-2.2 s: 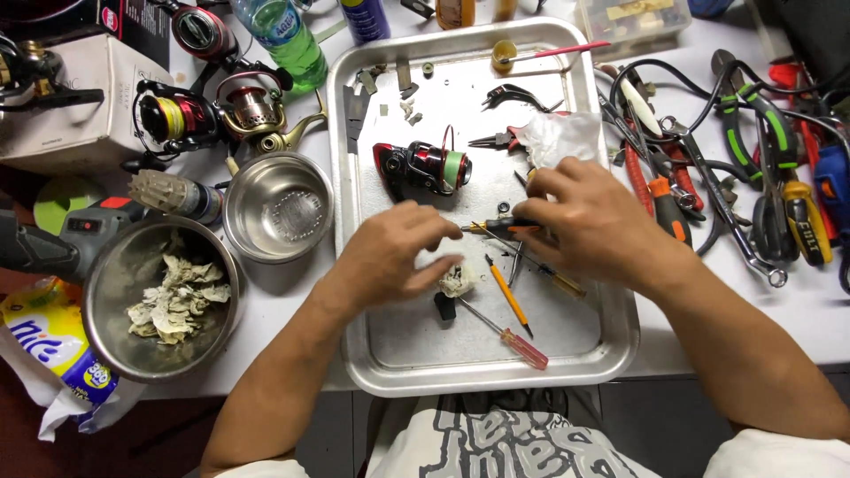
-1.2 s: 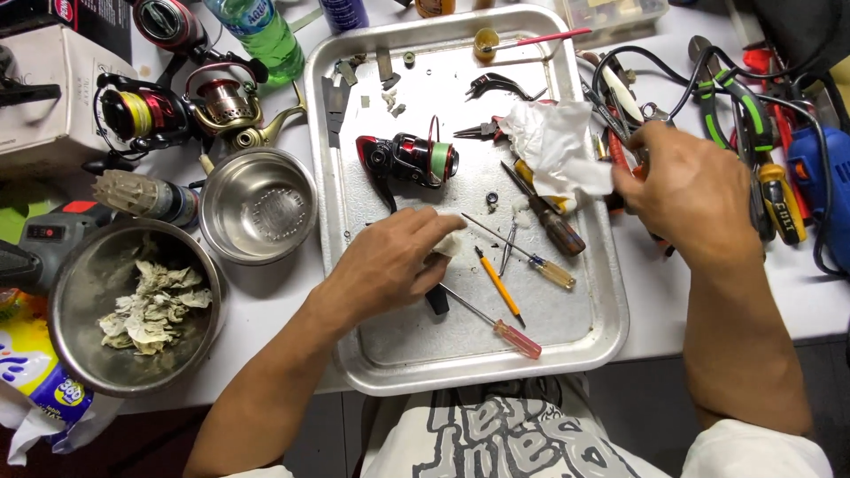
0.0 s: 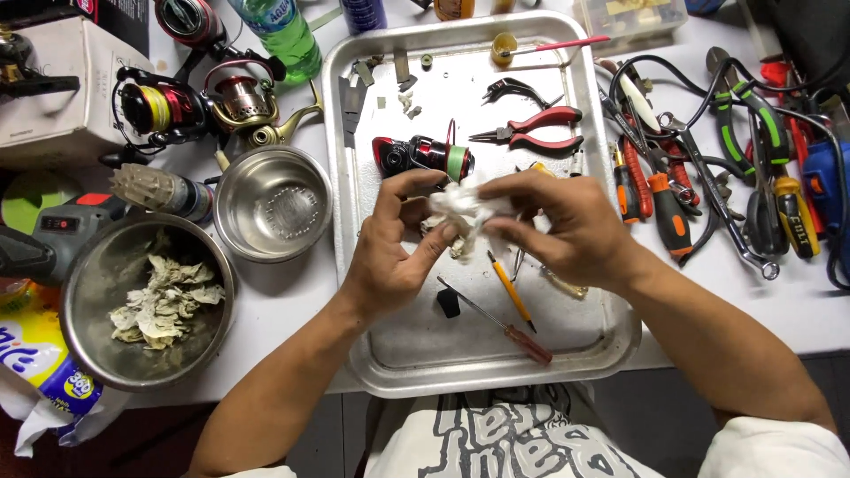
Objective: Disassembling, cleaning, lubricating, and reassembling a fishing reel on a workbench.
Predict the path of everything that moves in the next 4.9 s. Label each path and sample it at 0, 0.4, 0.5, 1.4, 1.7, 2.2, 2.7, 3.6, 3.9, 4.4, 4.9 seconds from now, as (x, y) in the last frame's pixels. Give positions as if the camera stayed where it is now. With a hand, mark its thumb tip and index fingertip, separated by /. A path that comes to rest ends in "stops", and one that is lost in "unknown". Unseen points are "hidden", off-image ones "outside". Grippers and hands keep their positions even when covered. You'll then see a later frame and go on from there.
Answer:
crumpled white tissue: (467, 207) (650, 116) (665, 111) (686, 158) stops
small dirty tissue wad: (452, 236) (416, 233) (405, 250) (302, 276) stops
left hand: (454, 228)/(439, 177) (418, 247)/(420, 214) (404, 261)/(409, 222) (349, 278)/(362, 251) (423, 269)/(431, 250) (435, 257)/(438, 242) (451, 267)/(447, 248) (438, 242)/(435, 231) (429, 230)/(430, 214) (435, 233)/(442, 226) (435, 236)/(440, 229)
right hand: (488, 223)/(476, 188) (675, 106)/(676, 96) (692, 104)/(692, 94) (557, 234)/(541, 200) (531, 219)/(531, 200) (511, 210)/(510, 204) (659, 150)/(661, 142) (597, 161)/(591, 128) (535, 269)/(517, 247) (533, 273)/(531, 256) (512, 253)/(513, 245)

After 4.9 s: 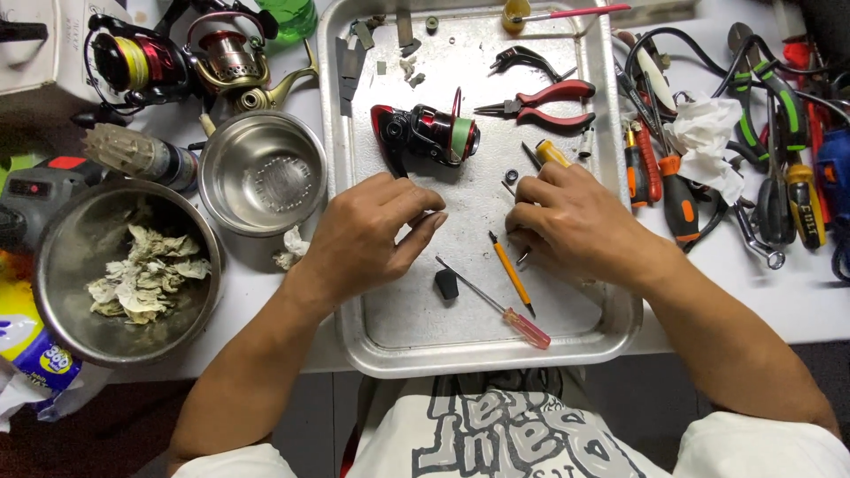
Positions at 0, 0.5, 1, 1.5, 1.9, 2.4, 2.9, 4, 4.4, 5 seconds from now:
clear amber handled screwdriver: (510, 190) (549, 245) (556, 259) stops
left hand: (440, 213)/(445, 206) (469, 256)/(471, 251) (477, 276)/(470, 273) (466, 266)/(463, 269) (459, 266)/(435, 261) (469, 236)/(445, 233) (463, 234)/(468, 229) (440, 206)/(435, 203) (448, 212)/(428, 215) (442, 217)/(436, 207)
right hand: (517, 234)/(518, 225) (529, 211)/(531, 207) (527, 192)/(522, 168) (51, 165)/(96, 171) (97, 197)/(125, 174) (530, 214)/(535, 198) (507, 232)/(512, 232) (464, 58)/(461, 29) (545, 69)/(557, 54) (555, 173)/(588, 164)

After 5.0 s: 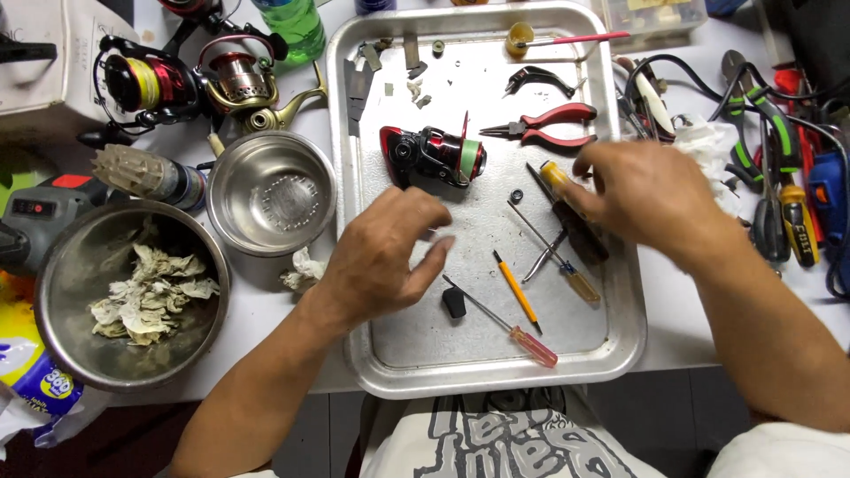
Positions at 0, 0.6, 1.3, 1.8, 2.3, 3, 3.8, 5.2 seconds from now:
yellow screwdriver handle: (563, 186) (612, 216) (533, 322) (526, 267) (522, 247) (523, 252) (534, 260) (536, 313)
orange screwdriver shaft: (518, 291) (518, 291) (518, 291) (461, 243) (434, 211) (447, 226) (475, 252) (498, 283)
black reel handle knob: (454, 303) (454, 303) (454, 303) (454, 303) (454, 303) (454, 303) (454, 303) (471, 279)
left hand: (451, 238)/(445, 228) (478, 257)/(468, 248) (473, 250)/(472, 248) (465, 253)/(480, 239) (414, 208)/(428, 198) (440, 229)/(450, 218) (471, 255)/(469, 251) (482, 303)/(491, 269)
right hand: (558, 194)/(589, 184) (596, 234)/(612, 219) (531, 335)/(536, 306) (502, 286)/(500, 255) (510, 257)/(495, 227) (513, 259)/(493, 238) (519, 257)/(515, 246) (516, 299)/(511, 264)

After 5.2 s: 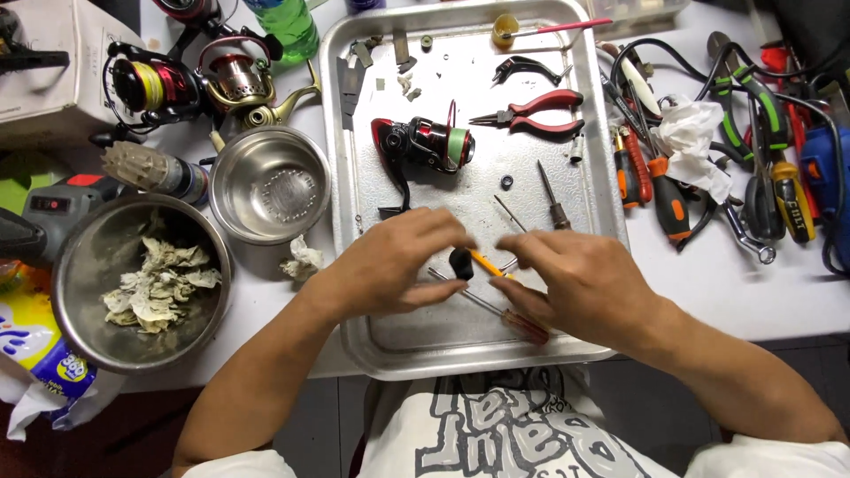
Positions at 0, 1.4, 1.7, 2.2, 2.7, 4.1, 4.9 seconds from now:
yellow screwdriver handle: (521, 289) (534, 304) stops
black reel handle knob: (461, 263) (578, 127) hidden hidden hidden (443, 43) (453, 46)
small metal knob shaft: (576, 149) (576, 149) (576, 154) (541, 110) hidden hidden hidden
left hand: (470, 283)/(477, 249) (464, 261)/(463, 239) (465, 265)/(462, 242) (465, 265)/(463, 243) (466, 270)/(461, 244) stops
right hand: (503, 279)/(497, 245) (570, 138)/(571, 125) (593, 173)/(603, 151) (547, 132)/(567, 95) (483, 27)/(452, 21) (461, 33)/(427, 22) (463, 45)/(456, 27)

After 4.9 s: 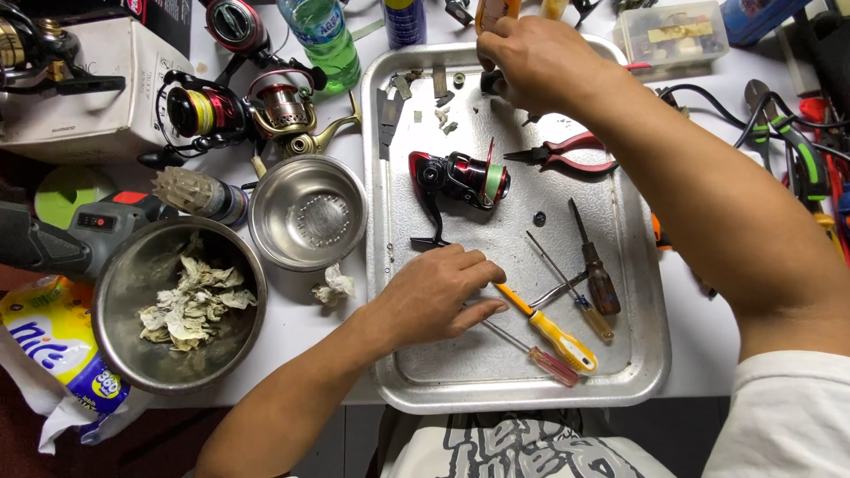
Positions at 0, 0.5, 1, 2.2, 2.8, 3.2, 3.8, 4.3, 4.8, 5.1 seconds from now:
yellow screwdriver handle: (563, 341) (563, 341) (563, 341) (563, 341) (563, 341) (563, 341) (542, 325) (546, 322) (567, 341) (567, 341)
metal tweezers: (558, 289) (558, 289) (558, 289) (564, 293) (604, 280) (615, 232) (621, 250) stops
dark brown handled screwdriver: (594, 266) (594, 266) (594, 266) (594, 266) (594, 266) (594, 266) (594, 266) (594, 266) (602, 267) (642, 254)
left hand: (502, 309)/(499, 284) (502, 308)/(494, 274) (499, 282)/(492, 273) (510, 281)/(500, 273) (507, 279)/(499, 273) (501, 303)/(493, 283) (490, 275)/(482, 253) (441, 261)/(506, 236) (488, 269)/(502, 253) (489, 268)/(499, 252)
right hand: (501, 82)/(496, 64) (563, 231)/(565, 210) (542, 208)/(539, 188) (586, 300)/(576, 280) (559, 282)/(554, 272) (613, 245)/(622, 213) (530, 337)/(544, 318) (530, 337)/(541, 308) (611, 283)/(645, 286) (652, 276)/(667, 270)

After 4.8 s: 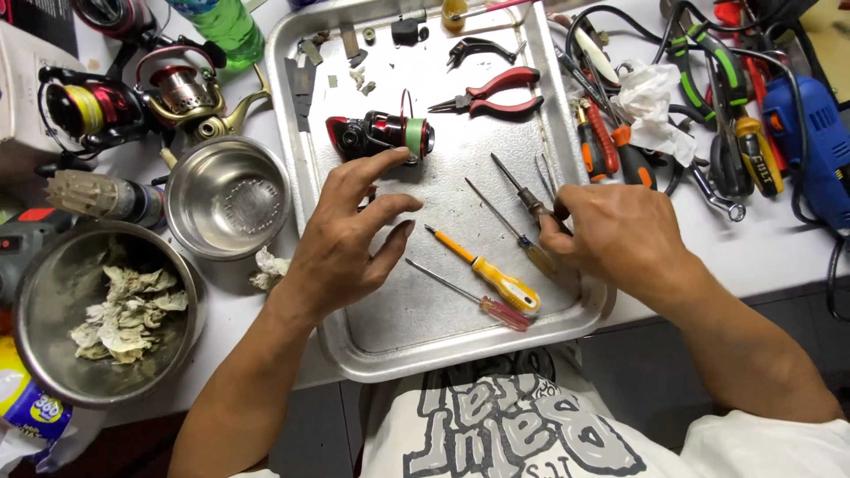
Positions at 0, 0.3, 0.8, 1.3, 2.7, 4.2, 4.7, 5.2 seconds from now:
yellow screwdriver handle: (506, 285) (506, 285) (506, 285) (506, 285) (506, 285) (518, 183) (520, 210) (524, 225)
orange screwdriver shaft: (452, 244) (452, 244) (452, 244) (452, 244) (452, 244) (476, 129) (486, 167) (477, 170)
dark brown handled screwdriver: (535, 206) (568, 186) (688, 113) (685, 123) stops
clear amber handled screwdriver: (523, 240) (523, 240) (523, 240) (509, 241) (655, 102) stops
clear red handled screwdriver: (483, 303) (483, 303) (483, 303) (483, 303) (476, 314) (634, 106) stops
black and red fishing reel with green line: (381, 137) (381, 137) (381, 137) (381, 137) (381, 137) (390, 136) (362, 112) (258, 156)
left hand: (409, 223)/(417, 204) (408, 221)/(414, 203) (406, 217)/(410, 200) (405, 217)/(413, 205) (409, 217)/(409, 216) (393, 187)/(395, 108) (393, 147)/(370, 87) (244, 139)/(278, 105)
right hand: (544, 220)/(579, 218) (580, 206)/(597, 198) (689, 111)/(709, 118) (521, 256)/(539, 241) (488, 318)/(499, 314) (506, 193)/(532, 181) (510, 222)/(543, 221) (485, 206)/(510, 194)

